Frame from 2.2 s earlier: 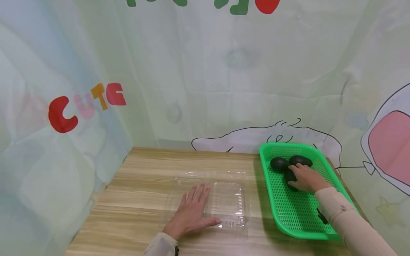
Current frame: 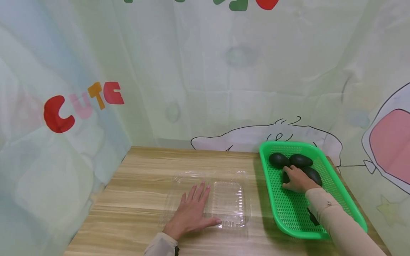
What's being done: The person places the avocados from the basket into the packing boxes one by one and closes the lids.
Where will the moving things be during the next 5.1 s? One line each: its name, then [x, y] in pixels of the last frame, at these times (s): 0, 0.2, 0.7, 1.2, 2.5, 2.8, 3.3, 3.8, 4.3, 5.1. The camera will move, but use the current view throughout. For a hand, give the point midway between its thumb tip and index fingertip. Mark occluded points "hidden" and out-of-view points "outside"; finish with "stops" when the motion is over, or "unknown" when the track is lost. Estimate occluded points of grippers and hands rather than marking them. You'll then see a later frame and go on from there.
dark green avocado: [290, 178] [290, 178] [290, 178] [290, 178] [291, 175] [290, 175] [289, 175] [282, 178] [273, 183] [251, 191]
right hand: [273, 178] [273, 178] [273, 178] [273, 179] [274, 174] [274, 173] [275, 172] [270, 174] [259, 180] [237, 187]

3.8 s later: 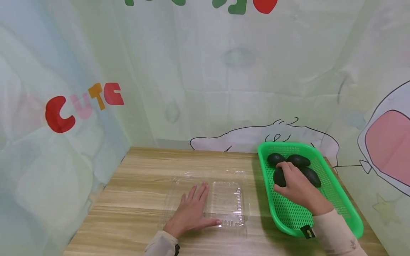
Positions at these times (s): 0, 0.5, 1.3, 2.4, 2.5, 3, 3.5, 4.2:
dark green avocado: [280, 178] [271, 182] [249, 190] [227, 199] [225, 200] [220, 202] [217, 204] [215, 206]
right hand: [267, 174] [257, 179] [235, 186] [215, 196] [214, 197] [208, 199] [205, 200] [205, 200]

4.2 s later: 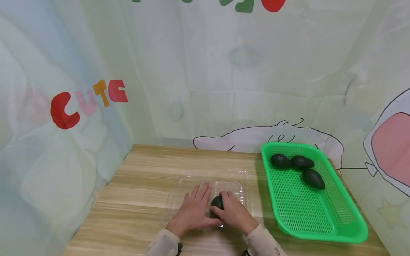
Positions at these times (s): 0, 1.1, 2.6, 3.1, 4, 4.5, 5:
right hand: [207, 200] [209, 199] [237, 180] [258, 174] [283, 170] [289, 169] [292, 169]

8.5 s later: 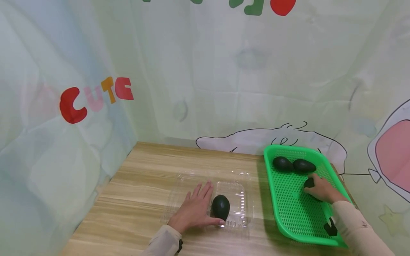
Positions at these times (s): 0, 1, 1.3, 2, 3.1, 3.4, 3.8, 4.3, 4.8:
dark green avocado: [312, 186] [311, 180] [309, 179] [291, 187] [246, 200] [241, 203] [237, 206] stops
right hand: [297, 181] [298, 173] [295, 173] [277, 180] [234, 194] [229, 197] [225, 201] stops

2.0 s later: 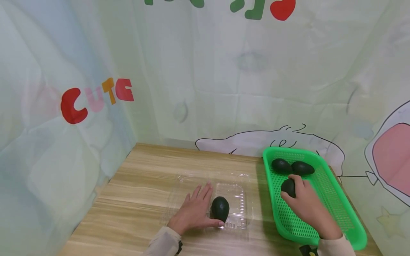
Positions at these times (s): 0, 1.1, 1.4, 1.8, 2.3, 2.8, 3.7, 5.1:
dark green avocado: [290, 188] [245, 201] [241, 205] [236, 207] [236, 208] [236, 208] [236, 210] [238, 213]
right hand: [276, 182] [233, 196] [228, 199] [224, 202] [223, 202] [223, 202] [224, 202] [262, 179]

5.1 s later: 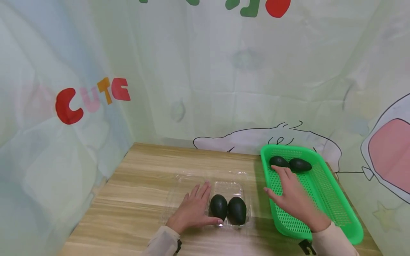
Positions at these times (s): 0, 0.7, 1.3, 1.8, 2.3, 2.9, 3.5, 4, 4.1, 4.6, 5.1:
dark green avocado: [300, 165] [300, 165] [300, 165] [300, 165] [294, 165] [295, 166] [294, 168] stops
right hand: [259, 176] [274, 166] [277, 164] [280, 164] [281, 166] [287, 166] [284, 167] [283, 168] stops

